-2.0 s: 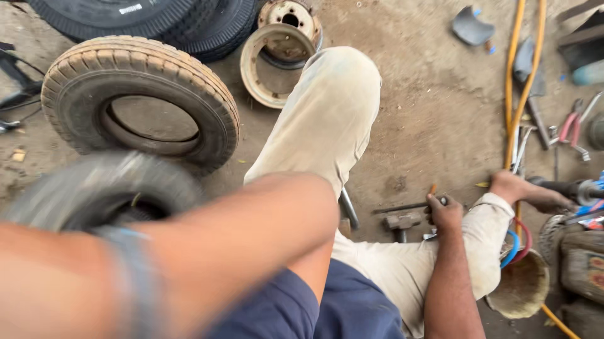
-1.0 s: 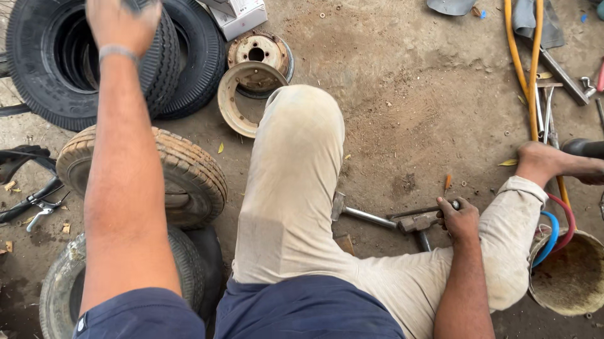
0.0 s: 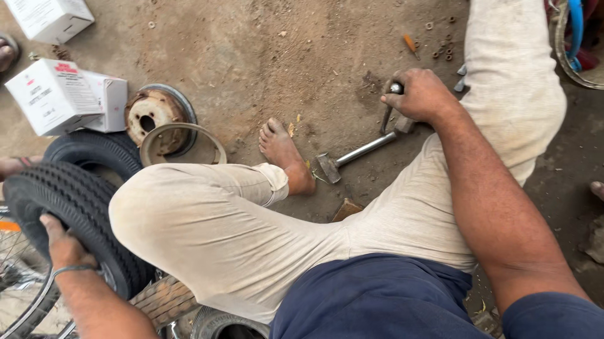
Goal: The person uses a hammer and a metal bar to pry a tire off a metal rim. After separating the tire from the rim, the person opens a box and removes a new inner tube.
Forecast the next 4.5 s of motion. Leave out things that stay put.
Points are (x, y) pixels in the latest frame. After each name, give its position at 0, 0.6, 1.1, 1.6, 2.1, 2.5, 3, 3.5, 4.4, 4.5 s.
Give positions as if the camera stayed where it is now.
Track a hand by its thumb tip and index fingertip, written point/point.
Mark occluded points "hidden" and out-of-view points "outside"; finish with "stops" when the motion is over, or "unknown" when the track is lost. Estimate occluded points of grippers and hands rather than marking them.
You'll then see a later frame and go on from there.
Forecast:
new black tire: (75, 226) (63, 119) (317, 12) stops
dark metal bar: (389, 111) (394, 104) (397, 106) (397, 101) (403, 99) (402, 82) stops
white cardboard tube box: (55, 96) (55, 96) (55, 96) (55, 96) hidden hidden hidden (138, 82) (307, 9) (307, 9)
left hand: (38, 216)/(73, 201) (84, 129)/(80, 119) (226, 61)/(219, 35) (202, 52)/(188, 33) (258, 103)/(244, 93) (288, 137)/(282, 129) (290, 137)/(279, 128) (161, 93)/(152, 89) (297, 149)/(314, 86) (292, 137)/(302, 89)
right hand: (384, 100)/(395, 91) (391, 88)/(404, 85) (393, 89)/(407, 85) (396, 82)/(409, 81) (407, 80)/(421, 77) (405, 91)/(415, 89) (392, 96)/(402, 88) (366, 112)/(378, 94) (323, 121)/(329, 76) (324, 130)/(327, 95)

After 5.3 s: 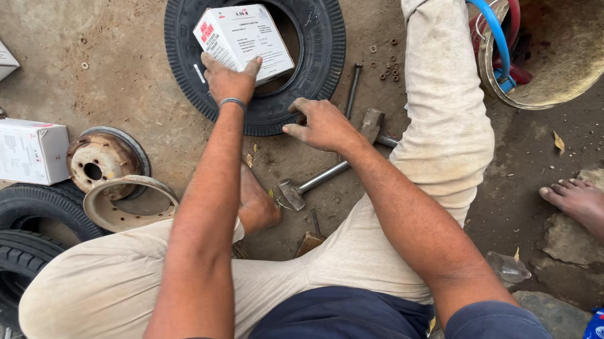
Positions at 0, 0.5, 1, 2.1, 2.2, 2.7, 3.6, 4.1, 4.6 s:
white cardboard tube box: (243, 45) (259, 107) (252, 112) (248, 114) (249, 112) (258, 109) (232, 110) stops
red-handled knife: hidden hidden hidden hidden hidden hidden (387, 97) (276, 117) (271, 116)
left hand: (261, 60)/(198, 52) (242, 137)/(227, 66) (233, 133)/(231, 68) (238, 98)/(229, 54) (238, 97)/(229, 54) (247, 100)/(242, 57) (262, 74)/(248, 35) (260, 68)/(245, 28) (262, 68)/(246, 26)
right hand: (287, 129)/(295, 109) (293, 122)/(296, 67) (285, 142)/(287, 81) (502, 74)/(506, 77) (495, 83)/(493, 89) (503, 70)/(513, 63) (381, 108)/(381, 86) (288, 135)/(287, 117) (301, 134)/(268, 111)

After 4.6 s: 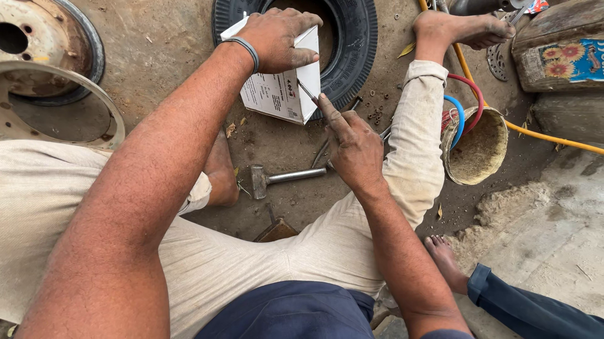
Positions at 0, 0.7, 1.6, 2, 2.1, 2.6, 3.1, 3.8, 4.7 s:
white cardboard tube box: (278, 75) (287, 84) (282, 80) (281, 75) (281, 72) (281, 72) (284, 71) (269, 56) (277, 55)
red-handled knife: (316, 102) (318, 122) (314, 122) (306, 115) (309, 110) (306, 120) (296, 114) (282, 94) (286, 95)
left hand: (314, 59)/(317, 18) (330, 89)/(337, 53) (320, 57)/(325, 29) (320, 48)/(321, 26) (319, 44)/(321, 22) (319, 41)/(318, 23) (325, 31)/(315, 27) outside/(277, 1) (313, 3)/(302, 4)
right hand: (328, 130)/(322, 97) (343, 160)/(325, 120) (323, 147)/(323, 124) (301, 119)/(311, 120) (303, 120)/(314, 121) (302, 130)/(305, 140) (291, 118)/(285, 140) (283, 93)/(279, 118) (280, 91)/(272, 111)

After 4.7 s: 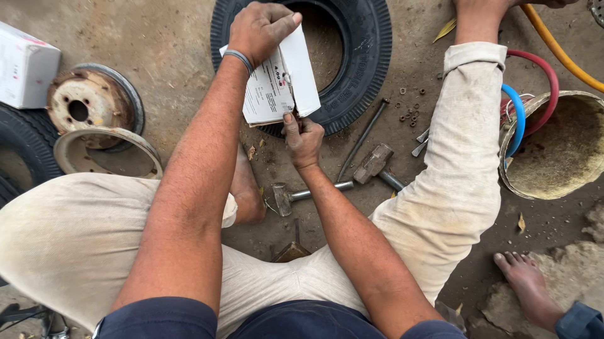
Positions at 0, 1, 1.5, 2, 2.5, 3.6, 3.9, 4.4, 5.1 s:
white cardboard tube box: (276, 77) (273, 90) (272, 86) (271, 80) (268, 83) (279, 86) (284, 93) (277, 94) (290, 102)
red-handled knife: (295, 113) (336, 107) (304, 92) (328, 88) (309, 91) (304, 136) (301, 149) (322, 110) (347, 88)
left hand: (301, 15)/(295, 17) (317, 73)/(264, 24) (310, 58)/(252, 16) (301, 50)/(241, 8) (292, 59)/(237, 10) (305, 75)/(279, 34) (315, 82)/(295, 46) (306, 86)/(284, 54) (321, 99)/(307, 64)
right hand: (286, 112)/(287, 130) (331, 112)/(356, 123) (308, 96)/(304, 122) (325, 90)/(336, 114) (304, 89)/(313, 107) (306, 99)/(295, 122) (313, 93)/(296, 105) (325, 85)/(320, 94) (331, 85)/(339, 92)

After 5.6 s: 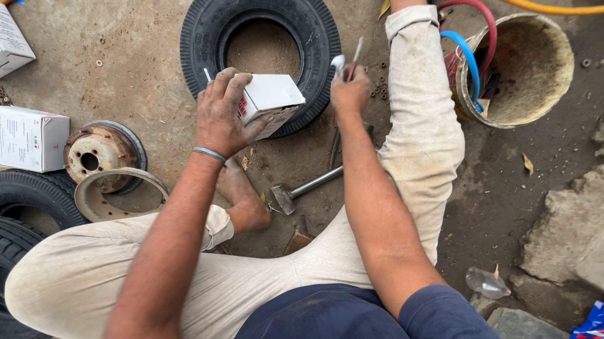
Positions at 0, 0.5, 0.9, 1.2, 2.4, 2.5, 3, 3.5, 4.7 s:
white cardboard tube box: (267, 104) (248, 104) (252, 104) (264, 95) (247, 110) (249, 110) (258, 113) (241, 102) (265, 107)
red-handled knife: (352, 68) (311, 147) stops
left hand: (267, 117)/(247, 75) (234, 116)/(219, 72) (235, 114)/(231, 59) (244, 99)/(233, 58) (246, 84)/(237, 65) (245, 88)/(233, 65) (257, 117)/(231, 67) (227, 99)/(219, 61) (264, 82)/(257, 49)
right hand: (341, 80)/(345, 74) (297, 119)/(297, 72) (288, 129)/(284, 85) (298, 104)/(300, 98) (263, 123)/(275, 123) (275, 129)/(286, 127) (295, 146)/(296, 124) (272, 144)/(260, 95) (290, 112)/(292, 84)

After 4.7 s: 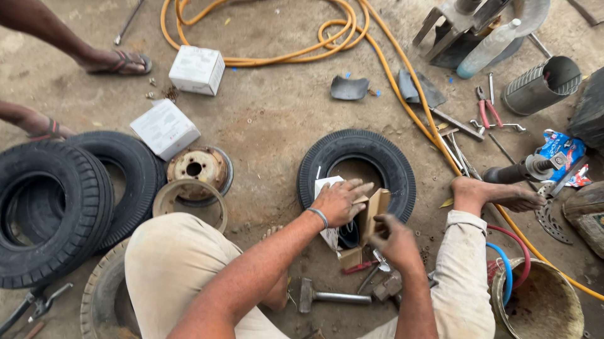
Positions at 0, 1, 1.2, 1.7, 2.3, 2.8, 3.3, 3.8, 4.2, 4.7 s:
white cardboard tube box: (349, 221) (356, 231) (356, 229) (357, 221) (336, 273) (341, 283) stops
black rubber inner tube: (348, 232) (359, 239) (366, 257) (395, 300) (478, 324) (503, 318) (400, 213) (361, 226) (395, 257) (377, 278)
left hand: (363, 207)/(369, 186) (371, 216)/(372, 208) (372, 219)/(373, 215) (364, 207)/(363, 199) (334, 244)/(344, 233) (380, 304)/(425, 233) (386, 204)/(379, 204) (385, 216)/(365, 187) (397, 273)/(389, 289) (366, 310)/(338, 290)
right hand: (365, 236)/(376, 219) (359, 241)/(364, 237) (377, 270)/(382, 283) outside (560, 338)/outside (535, 316)/(518, 328) (458, 250)/(454, 248) (388, 243)/(385, 235) (447, 239)/(441, 234) (441, 285)/(433, 264)

